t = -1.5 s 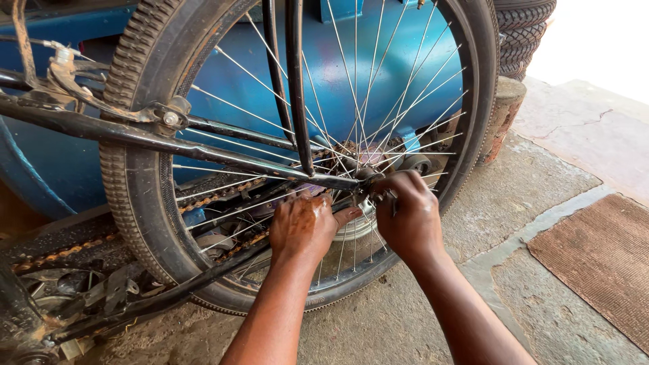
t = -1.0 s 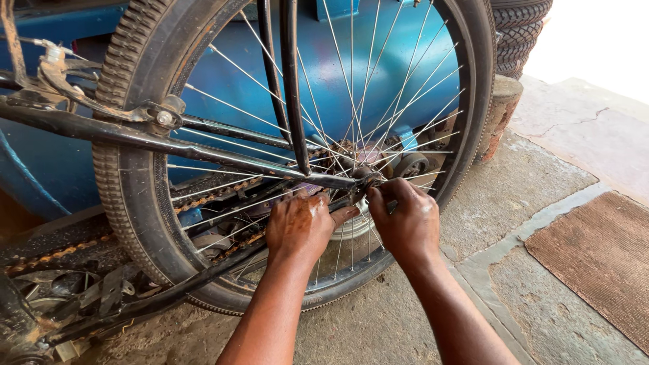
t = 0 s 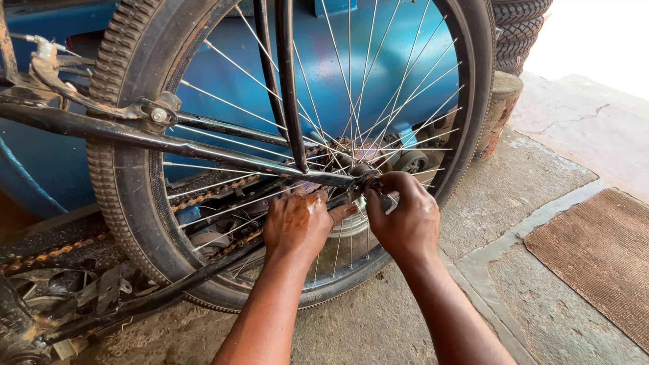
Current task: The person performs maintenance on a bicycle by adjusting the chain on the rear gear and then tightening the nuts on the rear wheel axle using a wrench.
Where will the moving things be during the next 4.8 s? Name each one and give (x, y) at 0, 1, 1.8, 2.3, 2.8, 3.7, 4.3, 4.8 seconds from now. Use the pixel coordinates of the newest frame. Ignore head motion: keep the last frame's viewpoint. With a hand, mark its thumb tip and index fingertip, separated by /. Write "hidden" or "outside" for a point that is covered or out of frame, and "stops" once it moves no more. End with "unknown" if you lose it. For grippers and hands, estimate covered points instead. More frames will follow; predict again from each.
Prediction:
right hand: (371, 190)/(384, 182) (374, 180)/(386, 196) (372, 186)/(387, 195) (383, 188)/(394, 193) (391, 225)/(395, 232) (368, 197)/(391, 185) (373, 184)/(385, 191) (373, 184)/(385, 193)

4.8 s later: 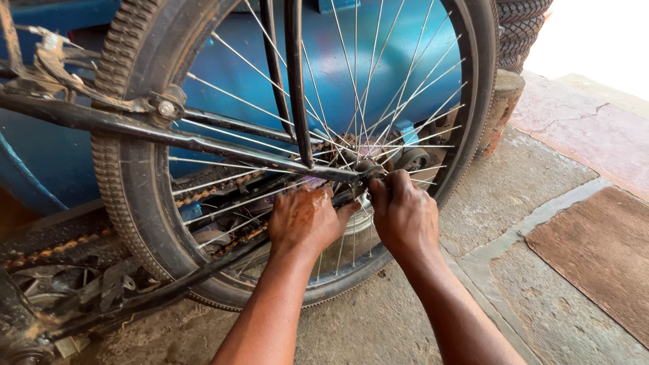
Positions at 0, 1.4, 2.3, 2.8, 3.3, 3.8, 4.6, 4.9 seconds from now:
right hand: (375, 181)/(387, 191) (377, 177)/(383, 184) (374, 183)/(383, 187) (374, 181)/(385, 183) (372, 182)/(377, 187) (377, 174)/(383, 184) (374, 203)/(385, 189) (394, 188)/(390, 177)

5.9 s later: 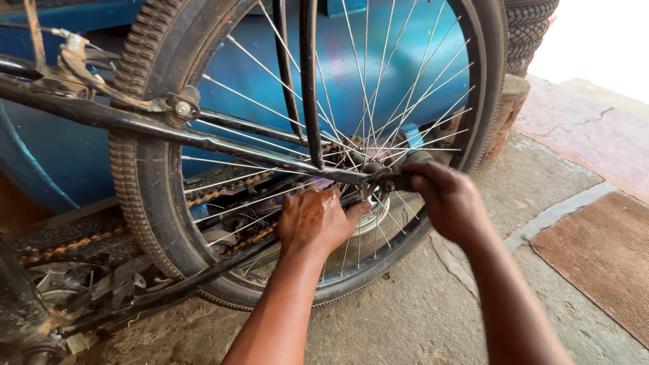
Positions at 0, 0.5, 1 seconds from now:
short flat dark metal wrench: (400, 182) (388, 192) (393, 194)
right hand: (415, 185)/(405, 175) (386, 196)/(401, 186) (378, 195)/(400, 169)

